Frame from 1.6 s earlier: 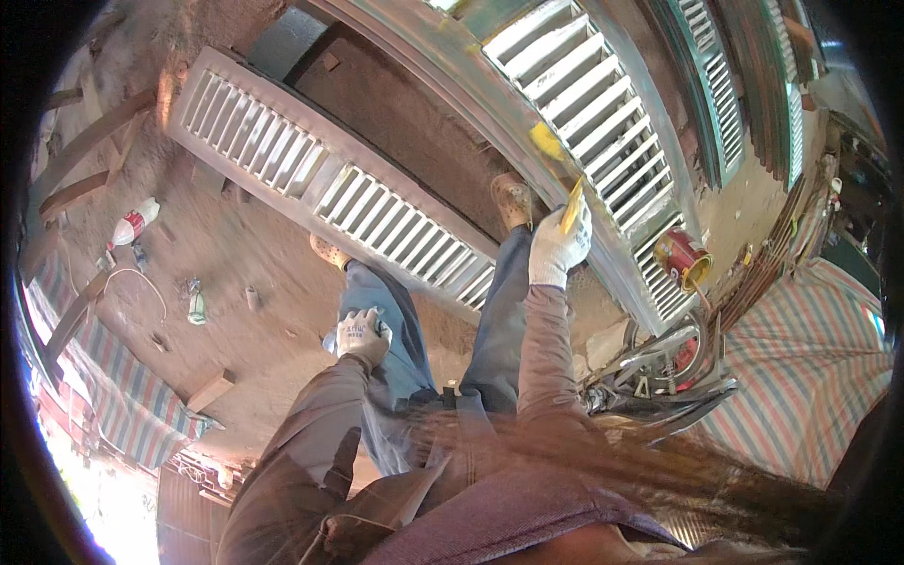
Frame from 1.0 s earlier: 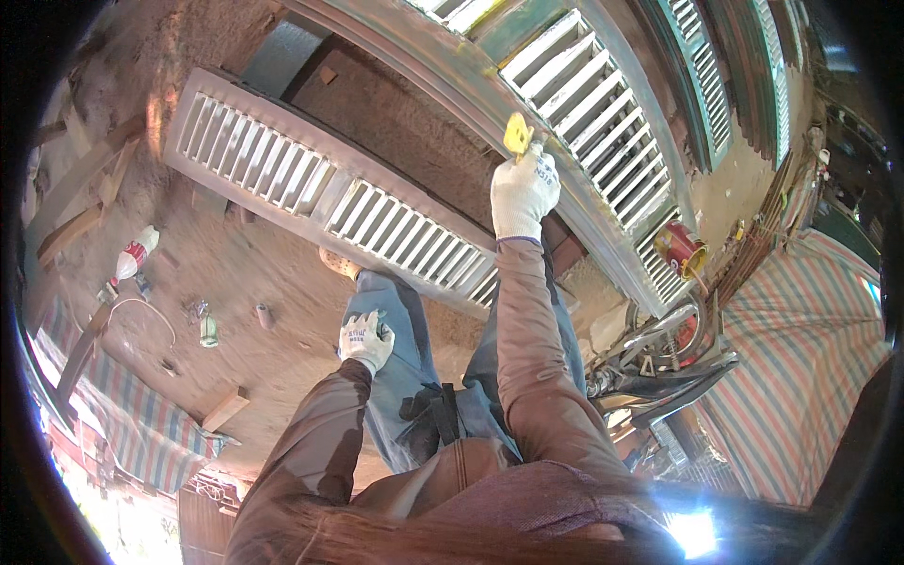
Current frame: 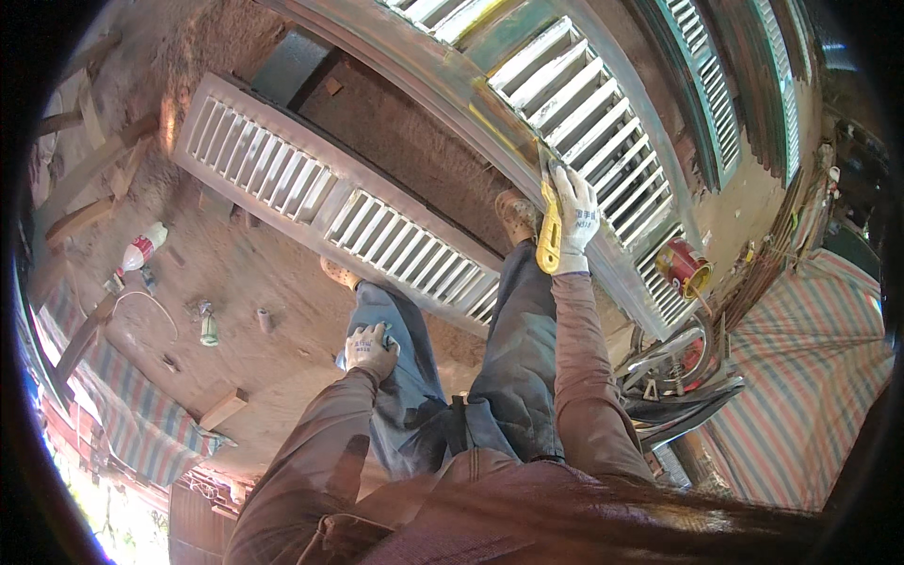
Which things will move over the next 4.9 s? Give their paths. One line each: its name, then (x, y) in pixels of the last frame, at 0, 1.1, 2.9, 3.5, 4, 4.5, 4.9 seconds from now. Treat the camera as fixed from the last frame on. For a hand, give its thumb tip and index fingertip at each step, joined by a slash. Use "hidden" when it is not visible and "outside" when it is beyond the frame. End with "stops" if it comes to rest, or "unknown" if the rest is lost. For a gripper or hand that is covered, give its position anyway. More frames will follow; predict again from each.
yellow-handled putty knife: (549, 209) (462, 152) (537, 167) (525, 221) (527, 220) (420, 127) (472, 170)
left hand: (391, 343)/(382, 328) (389, 345)/(383, 331) (348, 326)/(342, 311) (269, 274)/(256, 257) (254, 272)/(246, 261) (242, 265)/(238, 252) (233, 257)/(228, 244)
right hand: (551, 189)/(555, 166) (483, 136)/(482, 100) (525, 160)/(529, 142) (529, 205)/(533, 183) (524, 205)/(533, 185) (444, 123)/(442, 90) (465, 147)/(483, 128)

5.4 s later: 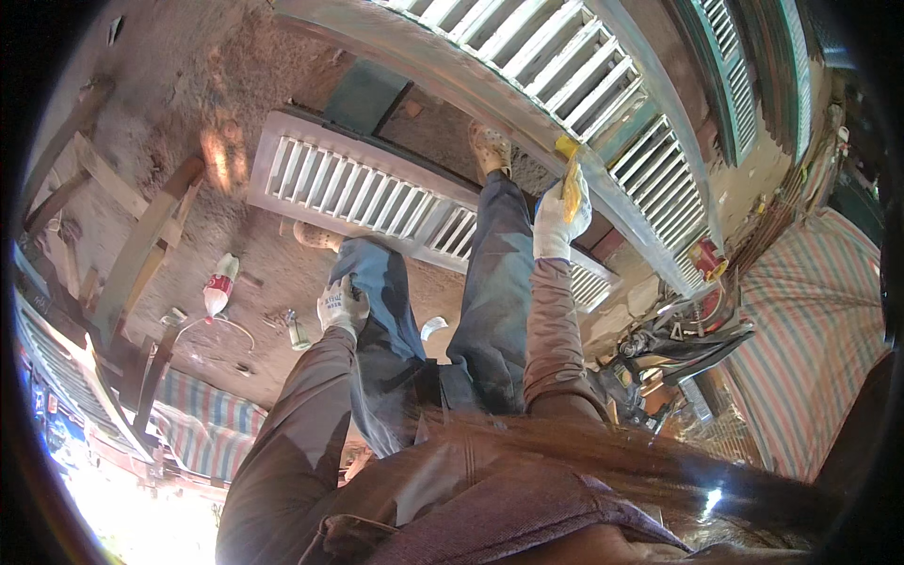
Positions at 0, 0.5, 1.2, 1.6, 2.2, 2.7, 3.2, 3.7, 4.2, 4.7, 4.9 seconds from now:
yellow-handled putty knife: (572, 184) (550, 147) (505, 150) (545, 186) (563, 179) (538, 166) (548, 155) (486, 180) (555, 148) (460, 175) (487, 139)
left hand: (360, 293)/(347, 279) (355, 295)/(345, 280) (363, 296)/(353, 283) (367, 295)/(355, 281) (375, 297)/(360, 284) (382, 304)/(371, 292) stops
right hand: (564, 178)/(574, 164) (533, 155)/(551, 139) (503, 141)/(507, 115) (554, 172)/(558, 150) (556, 159)/(570, 140) (529, 147)/(535, 127) (546, 134)/(548, 114) (497, 159)/(494, 135) (554, 128)/(548, 104) (470, 158)/(465, 137) (484, 123)/(484, 90)

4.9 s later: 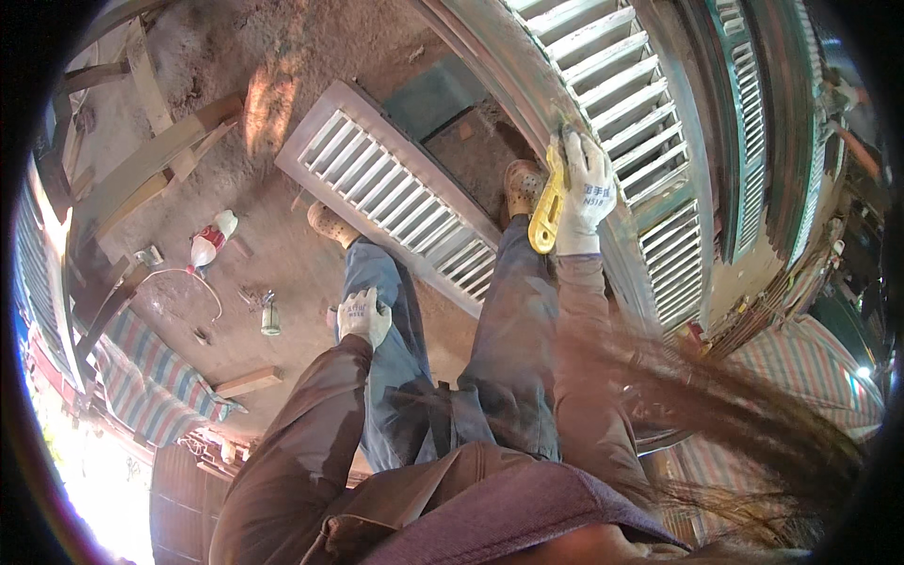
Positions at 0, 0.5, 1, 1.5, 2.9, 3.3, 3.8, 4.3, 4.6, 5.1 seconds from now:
yellow-handled putty knife: (555, 178) (540, 256) (597, 148) (633, 234) (591, 166) (546, 175) (554, 160) (521, 125) (495, 187) (531, 142)
right hand: (556, 162)/(569, 133) (547, 240)/(551, 220) (586, 175)/(582, 157) (619, 244)/(620, 230) (587, 141)/(593, 124) (550, 163)/(557, 141) (550, 142)/(563, 124) (543, 118)/(546, 89) (513, 171)/(520, 150) (529, 128)/(532, 102)

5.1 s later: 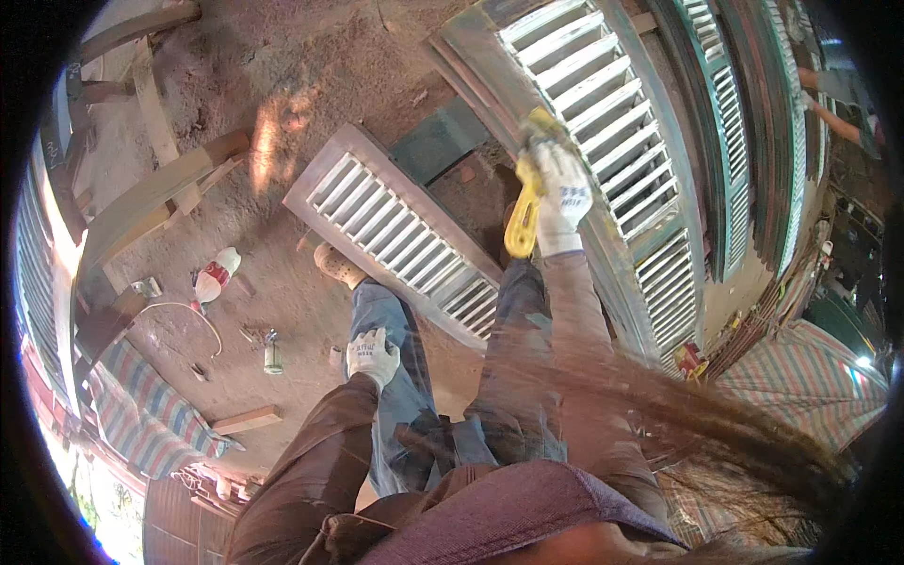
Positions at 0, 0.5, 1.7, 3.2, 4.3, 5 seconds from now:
yellow-handled putty knife: (530, 186) (527, 173) (502, 206) (483, 185) (528, 131) (506, 170)
right hand: (527, 174)/(529, 150) (541, 179)/(547, 142) (508, 192)/(511, 170) (504, 167)/(500, 144) (513, 127)/(520, 103) (503, 148)/(506, 127)

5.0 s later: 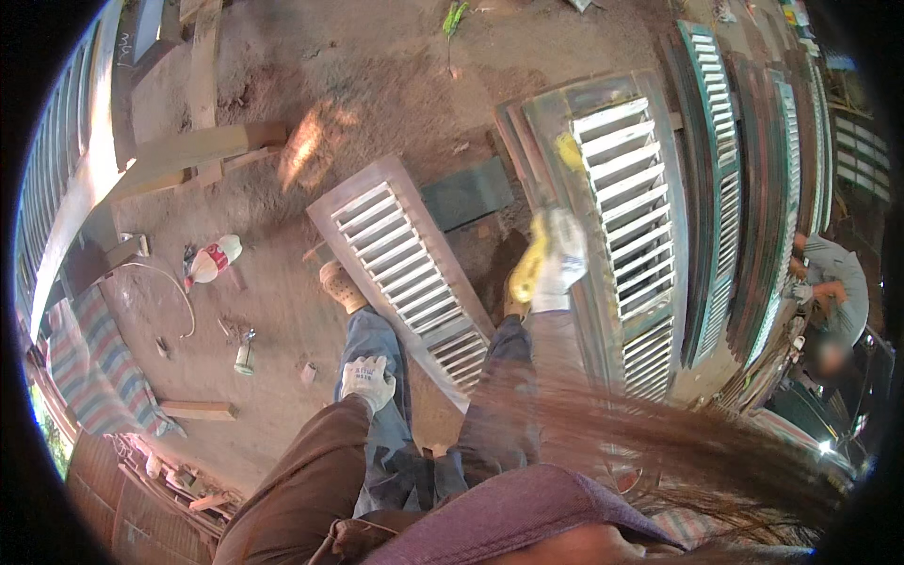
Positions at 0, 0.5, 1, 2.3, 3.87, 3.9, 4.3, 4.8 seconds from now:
yellow-handled putty knife: (538, 242) (536, 214) (561, 180) (563, 158) (582, 439) (586, 438) (603, 425) (583, 432)
left hand: (387, 377)/(381, 365) (388, 379)/(381, 368) (389, 377)/(382, 367) (388, 375)/(383, 363) (400, 377)/(384, 357) (411, 373)/(396, 353) (384, 346)/(384, 331) (361, 344)/(361, 334)
right hand: (541, 222)/(548, 205) (549, 199)/(552, 176) (557, 176)/(563, 150) (563, 159)/(570, 136) (577, 432)/(573, 428) (583, 432)/(578, 427) (594, 425)/(596, 422) (575, 437)/(574, 433)

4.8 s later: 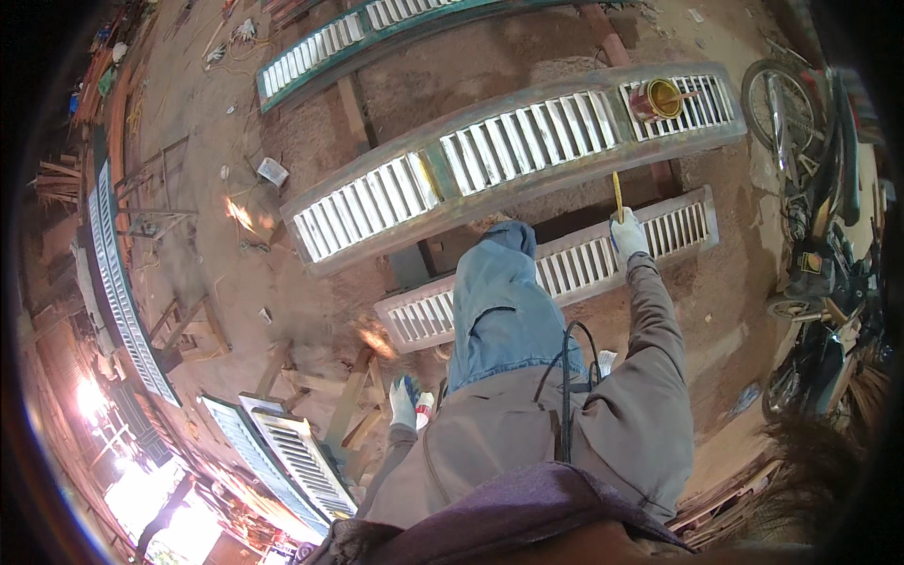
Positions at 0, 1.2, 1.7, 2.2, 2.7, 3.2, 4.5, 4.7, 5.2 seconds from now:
yellow-handled putty knife: (619, 205) (639, 124) (590, 202) (584, 282) (583, 261) (443, 232) hidden hidden hidden
red can of yellow putty: (655, 100) (646, 125) (579, 229) (562, 318) (585, 287) (417, 250) hidden hidden hidden
left hand: (404, 376)/(406, 372) (471, 408)/(470, 409) (503, 417)/(505, 413) (515, 432)/(511, 432) (384, 425)/(391, 421) (229, 376)/(232, 373) (63, 327)/(64, 300) (58, 288)/(61, 256) (207, 184)/(213, 188)
right hand: (614, 220)/(619, 214) (637, 135)/(641, 135) (594, 214)/(595, 216) (583, 293)/(588, 293) (586, 284)/(591, 284) (453, 227)/(463, 226) (371, 281)/(380, 279) (352, 268)/(363, 265) (338, 219)/(352, 214)

